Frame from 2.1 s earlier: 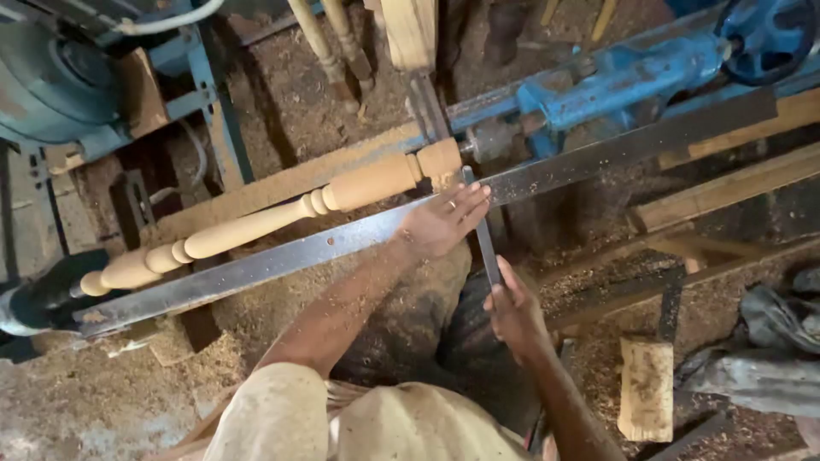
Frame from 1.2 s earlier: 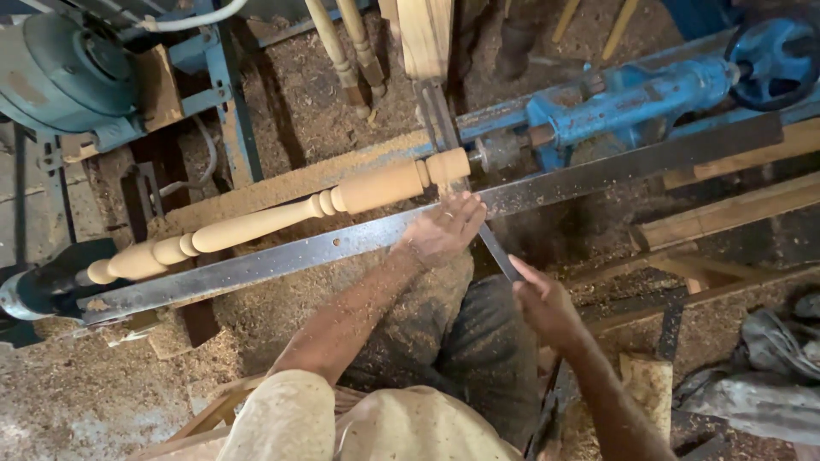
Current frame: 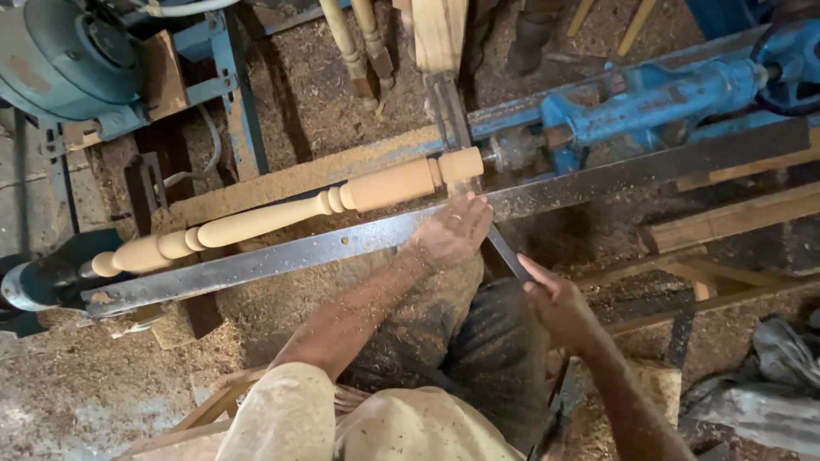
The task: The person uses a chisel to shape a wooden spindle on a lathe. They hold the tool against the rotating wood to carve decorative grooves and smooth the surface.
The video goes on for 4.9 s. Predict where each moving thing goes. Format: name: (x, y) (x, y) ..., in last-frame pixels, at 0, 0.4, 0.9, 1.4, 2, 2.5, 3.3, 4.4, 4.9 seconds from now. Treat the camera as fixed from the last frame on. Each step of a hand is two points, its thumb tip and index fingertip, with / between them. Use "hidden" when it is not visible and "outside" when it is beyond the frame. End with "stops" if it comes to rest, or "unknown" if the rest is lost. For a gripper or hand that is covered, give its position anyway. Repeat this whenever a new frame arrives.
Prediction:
long dark steel turning gouge: (501, 246) (499, 253) (485, 255) (479, 253) (484, 251) (491, 257) (486, 251) (483, 257) (495, 252)
right hand: (528, 288)/(523, 260) (515, 294)/(513, 267) (489, 298)/(493, 273) (481, 295)/(487, 269) (488, 295)/(491, 269) (500, 295)/(501, 266) (491, 292)/(493, 263) (492, 301)/(494, 274) (511, 293)/(508, 260)

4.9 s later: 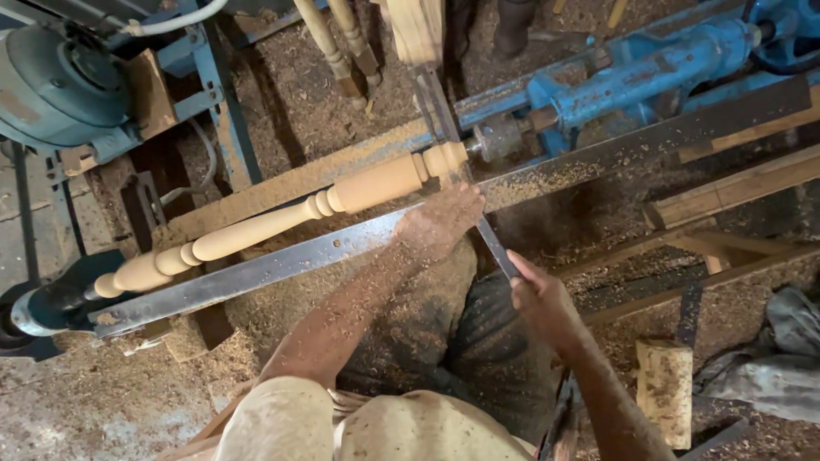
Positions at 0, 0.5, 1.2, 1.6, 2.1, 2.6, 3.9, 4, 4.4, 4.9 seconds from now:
left hand: (458, 223)/(480, 201) (452, 223)/(477, 196) (461, 222)/(481, 202) (465, 221)/(483, 200) (461, 214)/(479, 193) (450, 210)/(466, 184) (458, 215)/(481, 193) stops
right hand: (513, 282)/(508, 248) (491, 288)/(492, 260) (513, 286)/(511, 255) (530, 275)/(523, 243) (514, 281)/(513, 251) (497, 285)/(498, 257) (515, 277)/(513, 246) (514, 280)/(512, 248) (508, 280)/(507, 248) (501, 278)/(501, 248)

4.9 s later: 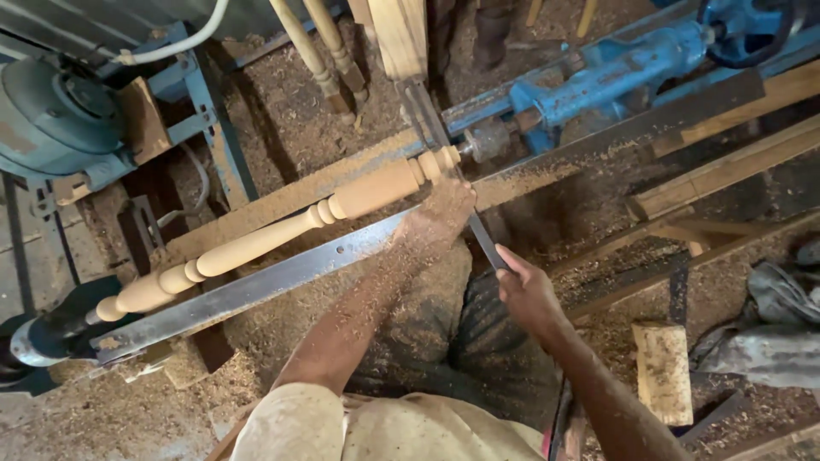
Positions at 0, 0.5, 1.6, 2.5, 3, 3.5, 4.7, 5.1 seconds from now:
long dark steel turning gouge: (483, 238) (477, 244) (485, 253) (487, 244) (490, 244) (484, 239) (565, 381) hidden
left hand: (453, 224)/(467, 194) (450, 222)/(468, 194) (436, 204)/(459, 183) (444, 209)/(457, 189) (461, 224)/(478, 197) (461, 219)/(478, 192) (515, 322)/(529, 298) (471, 313)/(477, 289)
right hand: (498, 276)/(496, 248) (491, 281)/(491, 253) (497, 286)/(495, 257) (511, 284)/(507, 254) (504, 283)/(502, 254) (496, 283)/(497, 252) (560, 400)/(575, 394) (536, 402)/(547, 374)

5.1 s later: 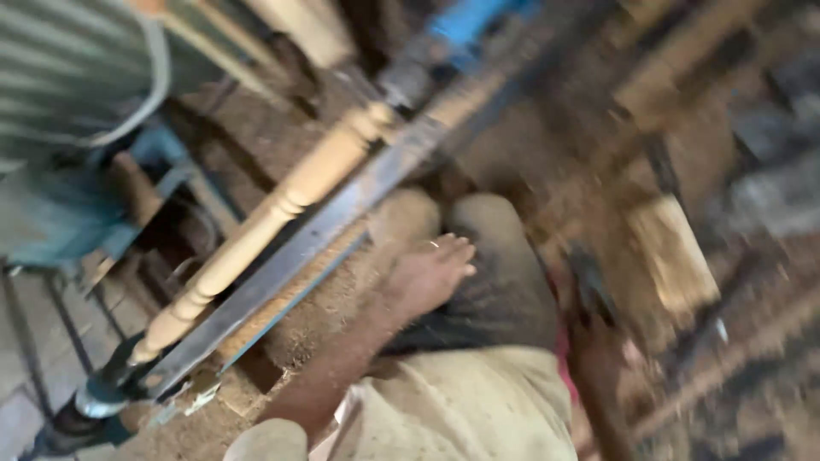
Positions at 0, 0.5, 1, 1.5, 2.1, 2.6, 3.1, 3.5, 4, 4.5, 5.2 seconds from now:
shiny flat steel skew chisel: (592, 292) (541, 255) (436, 165) (434, 157) (437, 152) (436, 148) (433, 149) (434, 150) (435, 148) (434, 149) (437, 173)
left hand: (466, 267)/(464, 243) (493, 162)/(493, 117) (399, 176)/(405, 133) (400, 169)/(402, 125) (402, 167)/(403, 126) (403, 164)/(401, 124) (407, 162)/(401, 125) (406, 164)/(402, 127) (406, 161)/(400, 125) (407, 163)/(400, 126) (405, 173)/(409, 142)
right hand: (575, 328)/(575, 297) (545, 267)/(540, 249) (459, 181)/(450, 163) (460, 173)/(450, 158) (455, 161)/(447, 146) (452, 155)/(443, 140) (455, 159)/(445, 145) (453, 157)/(444, 143) (455, 157)/(445, 143) (456, 161)/(446, 146) (447, 184)/(439, 164)

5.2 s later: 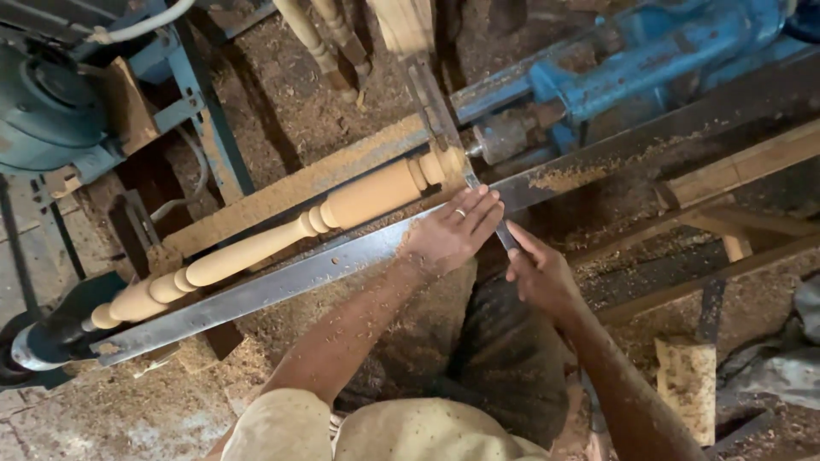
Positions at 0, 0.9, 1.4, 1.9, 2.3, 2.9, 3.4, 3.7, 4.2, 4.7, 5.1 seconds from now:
shiny flat steel skew chisel: (507, 239) (496, 246) (488, 247) (488, 245) (485, 250) (483, 256) (478, 255) (478, 252) (478, 251) (508, 233) (507, 234)
right hand: (511, 251)/(508, 222) (496, 260)/(497, 231) (485, 259)/(487, 229) (486, 260)/(489, 230) (480, 264)/(484, 236) (481, 259)/(479, 230) (476, 260)/(474, 229) (474, 258)/(475, 226) (472, 259)/(476, 229) (513, 252)/(512, 225) (511, 247)/(509, 221)

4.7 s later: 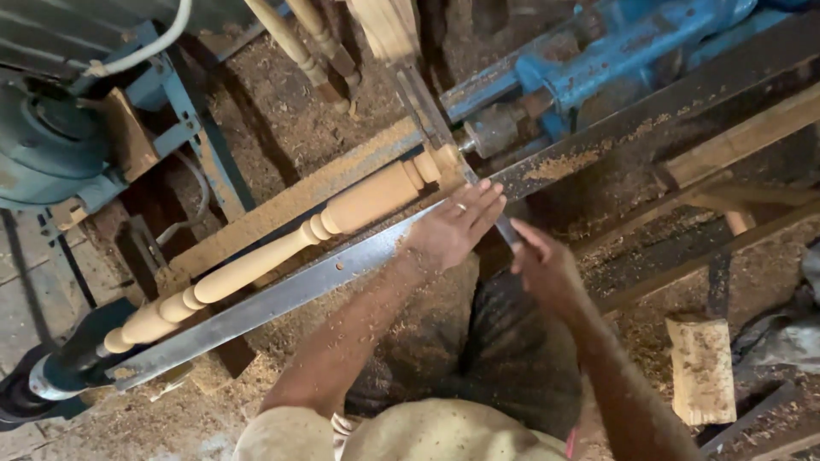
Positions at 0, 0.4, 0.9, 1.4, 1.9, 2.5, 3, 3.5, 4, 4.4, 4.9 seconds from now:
shiny flat steel skew chisel: (511, 236) (510, 237) (496, 241) (487, 248) (482, 249) (482, 249) (482, 250) (485, 247) (485, 246) (487, 246) (508, 234)
right hand: (518, 255)/(515, 228) (515, 250)/(511, 225) (503, 262)/(505, 238) (488, 262)/(489, 237) (480, 262)/(482, 232) (479, 261)/(479, 233) (481, 262)/(481, 236) (485, 259)/(484, 236) (488, 260)/(486, 237) (491, 261)/(492, 237) (517, 250)/(510, 235)

